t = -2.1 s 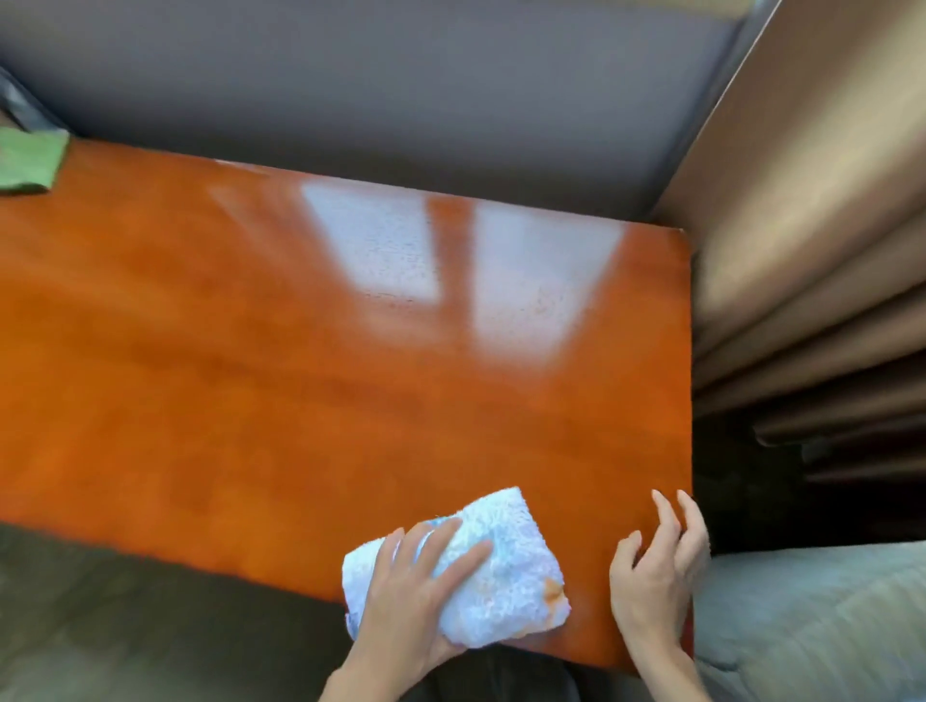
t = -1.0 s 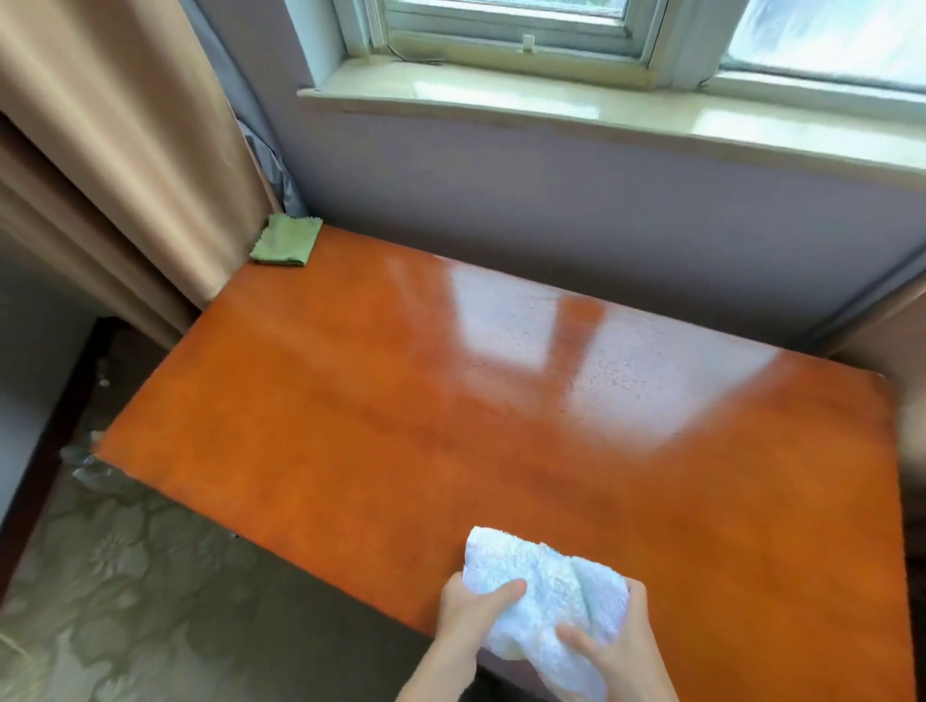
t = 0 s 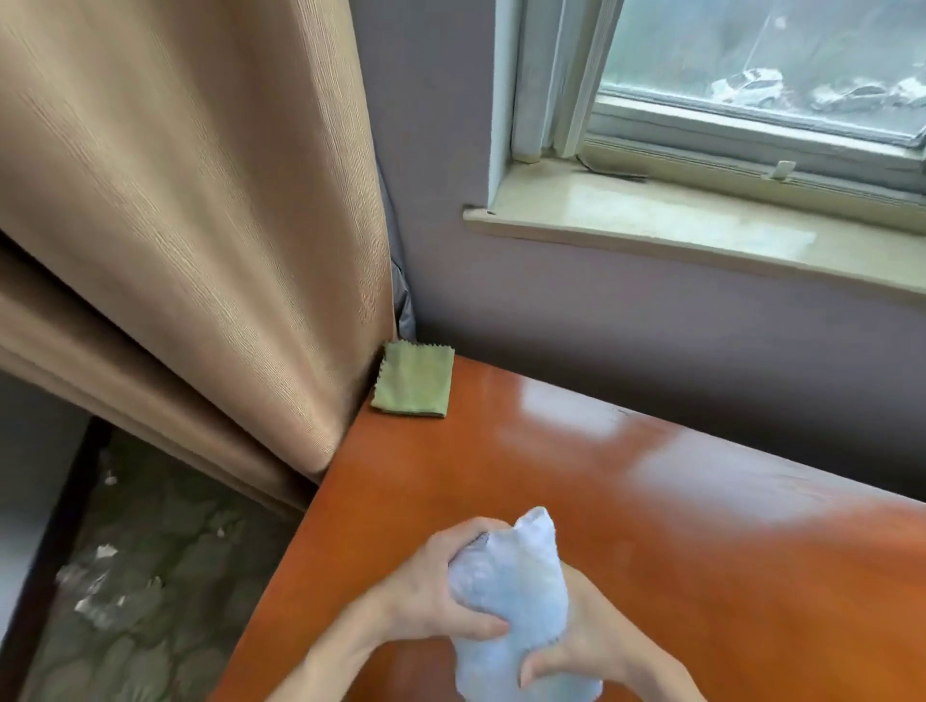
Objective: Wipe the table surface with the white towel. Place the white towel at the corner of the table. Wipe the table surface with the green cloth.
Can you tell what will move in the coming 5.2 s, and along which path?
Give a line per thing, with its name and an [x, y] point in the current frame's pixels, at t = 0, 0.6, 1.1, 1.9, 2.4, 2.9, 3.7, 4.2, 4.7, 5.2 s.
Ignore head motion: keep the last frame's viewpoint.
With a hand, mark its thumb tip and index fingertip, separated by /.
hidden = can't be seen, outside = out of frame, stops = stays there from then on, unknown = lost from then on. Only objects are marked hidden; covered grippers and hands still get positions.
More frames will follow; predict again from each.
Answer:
white towel: hidden [525, 498] [436, 382] stops
green cloth: [414, 379] [444, 395] [367, 568] [364, 563] [380, 620] outside outside outside outside [242, 653]

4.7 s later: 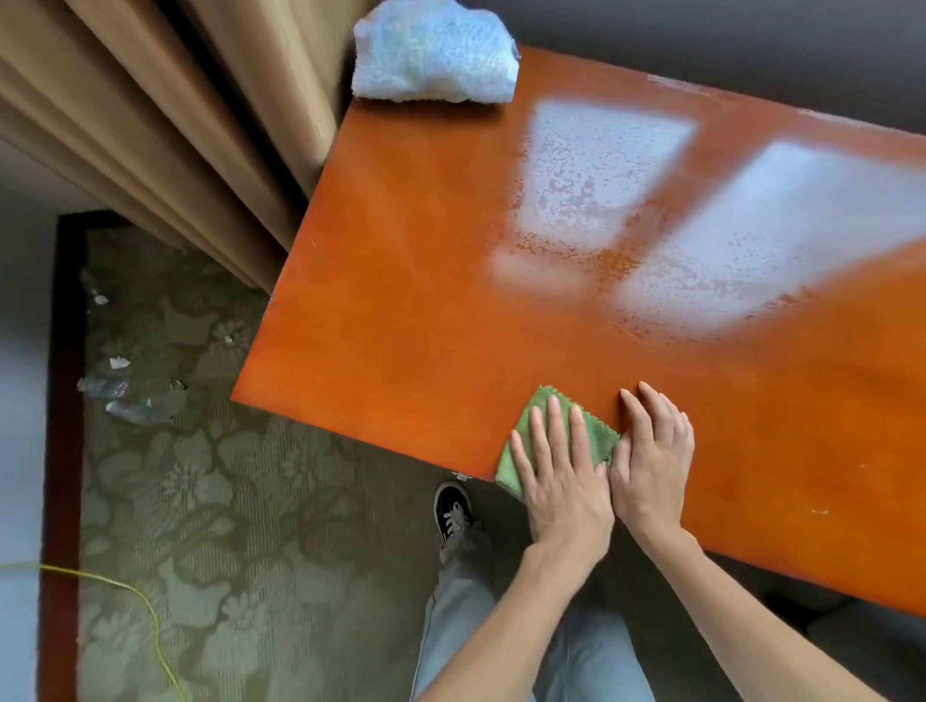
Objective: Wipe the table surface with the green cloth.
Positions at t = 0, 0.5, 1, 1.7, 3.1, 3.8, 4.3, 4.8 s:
green cloth: [557, 449] [270, 329] [531, 442] [388, 389] [528, 438] [744, 425] [679, 487] outside
left hand: [596, 462]/[560, 408] [295, 307]/[255, 289] [568, 445]/[524, 403] [411, 375]/[375, 349] [566, 421]/[515, 383] [789, 434]/[766, 377] [720, 488]/[673, 440] outside
right hand: [623, 429]/[627, 395] [645, 450]/[654, 416] [647, 450]/[652, 416] [819, 468]/[827, 425] [860, 484]/[865, 440] [868, 483]/[868, 439] [922, 501]/[921, 456] outside

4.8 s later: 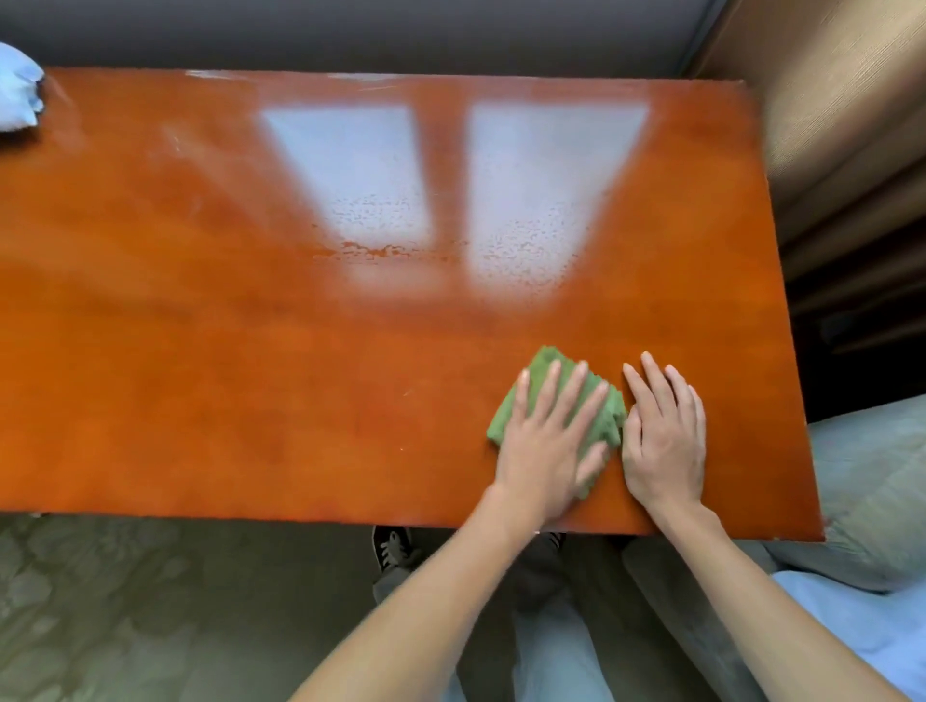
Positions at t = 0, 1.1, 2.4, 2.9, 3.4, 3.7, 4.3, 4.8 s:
green cloth: [557, 420] [383, 356] [638, 482] [740, 321] [716, 456] [730, 338] [404, 272] [497, 269]
left hand: [598, 441]/[593, 384] [422, 351]/[385, 313] [683, 506]/[671, 452] [783, 344]/[779, 302] [752, 470]/[728, 408] [763, 338]/[749, 300] [431, 261]/[416, 233] [532, 267]/[518, 230]
right hand: [633, 407]/[632, 369] [641, 407]/[639, 366] [815, 412]/[820, 374] [815, 389]/[796, 368] [788, 337]/[784, 308] [806, 323]/[786, 307] [616, 274]/[620, 238] [627, 270]/[629, 235]

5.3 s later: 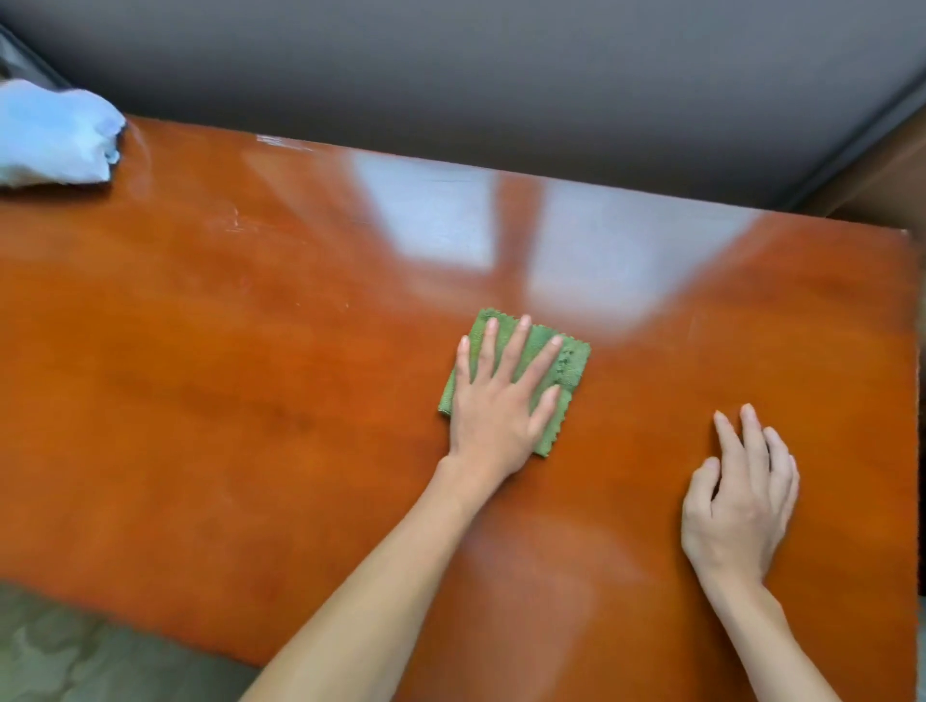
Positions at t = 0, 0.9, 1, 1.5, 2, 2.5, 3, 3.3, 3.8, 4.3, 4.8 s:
green cloth: [514, 382] [420, 376] [436, 368] [95, 329] [280, 348] [56, 289] [14, 293] [168, 310] outside [142, 267] [47, 243]
left hand: [551, 389]/[549, 342] [442, 390]/[454, 346] [458, 387]/[471, 344] [125, 318]/[124, 284] [304, 350]/[311, 307] [81, 286]/[89, 250] [42, 282]/[41, 253] [182, 317]/[190, 273] outside [169, 266]/[161, 227] [74, 223]/[59, 205]
right hand: [716, 459]/[726, 418] [470, 383]/[484, 337] [478, 385]/[493, 335] [468, 378]/[484, 334] [429, 366]/[447, 326] [284, 313]/[309, 282] [281, 312]/[307, 280] [243, 297]/[263, 265] [215, 286]/[226, 248] [210, 281]/[226, 246] [328, 260]/[347, 229]

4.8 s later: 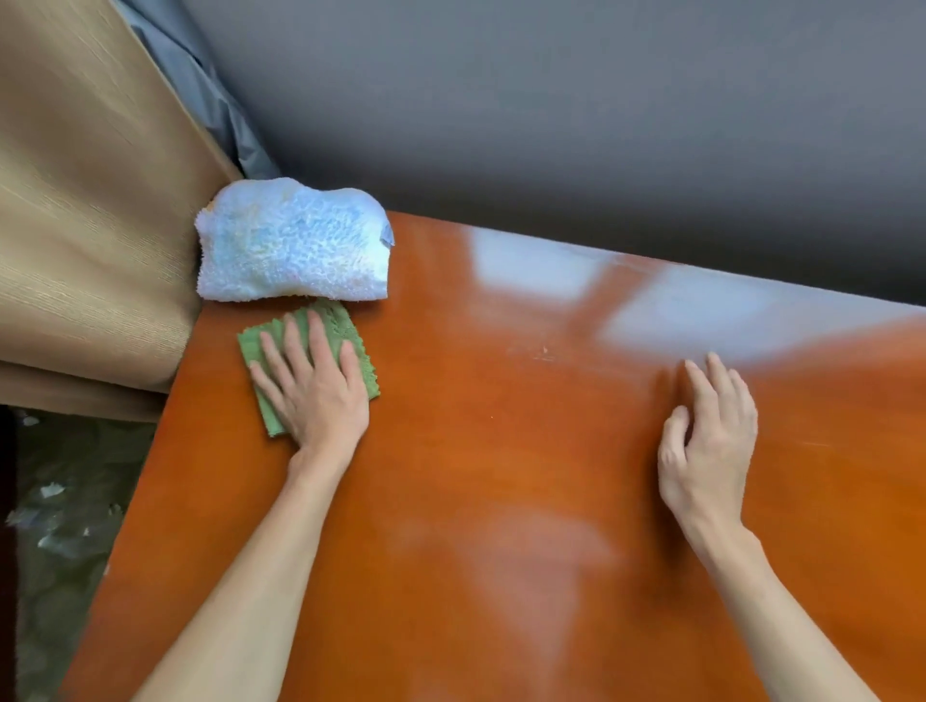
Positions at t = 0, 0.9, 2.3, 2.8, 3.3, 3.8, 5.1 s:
white towel: [294, 243] [286, 238] [447, 258] [299, 249] [291, 248] stops
green cloth: [308, 368] [232, 448] [397, 315] [431, 337] [468, 362] [576, 318] [833, 521]
left hand: [344, 346]/[310, 318] [269, 435]/[251, 400] [444, 312]/[438, 288] unknown
right hand: [685, 407]/[691, 365] [260, 219]/[361, 227] [455, 250]/[464, 242] [264, 236]/[348, 220] [723, 408]/[765, 374] [865, 459]/[893, 424] outside

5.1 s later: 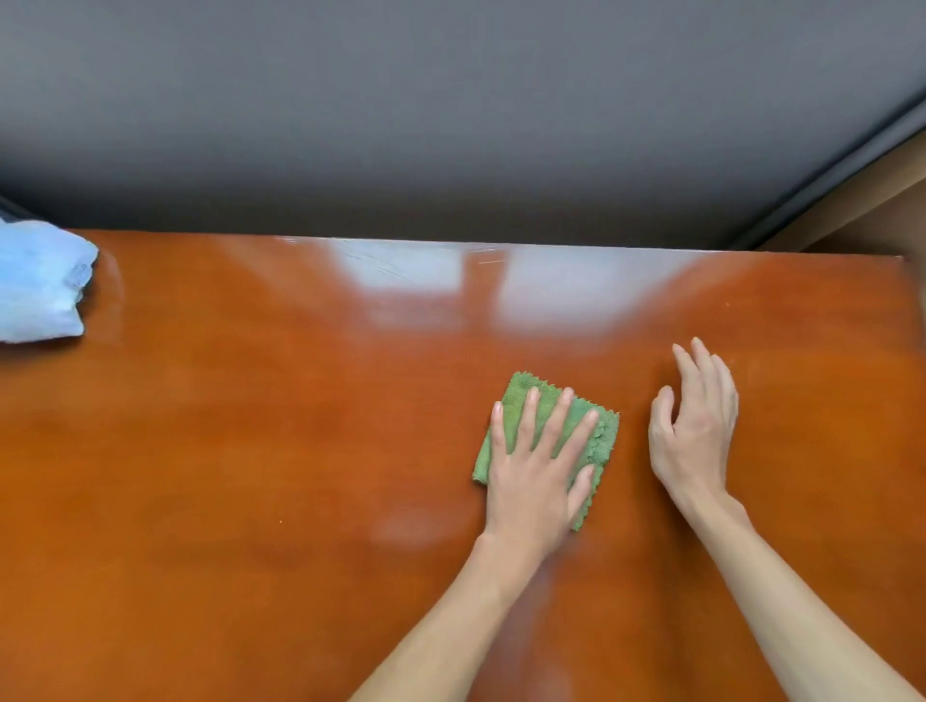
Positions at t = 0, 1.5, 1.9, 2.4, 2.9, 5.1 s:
green cloth: [546, 449] [475, 348] [701, 366] [513, 390] [625, 286] hidden
left hand: [583, 467]/[582, 413] [511, 336]/[482, 297] [745, 374]/[732, 326] [554, 391]/[526, 350] [666, 278]/[641, 238] unknown
right hand: [671, 388]/[678, 349] [791, 372]/[794, 340] [805, 382]/[805, 344] [803, 388]/[811, 346] outside unknown

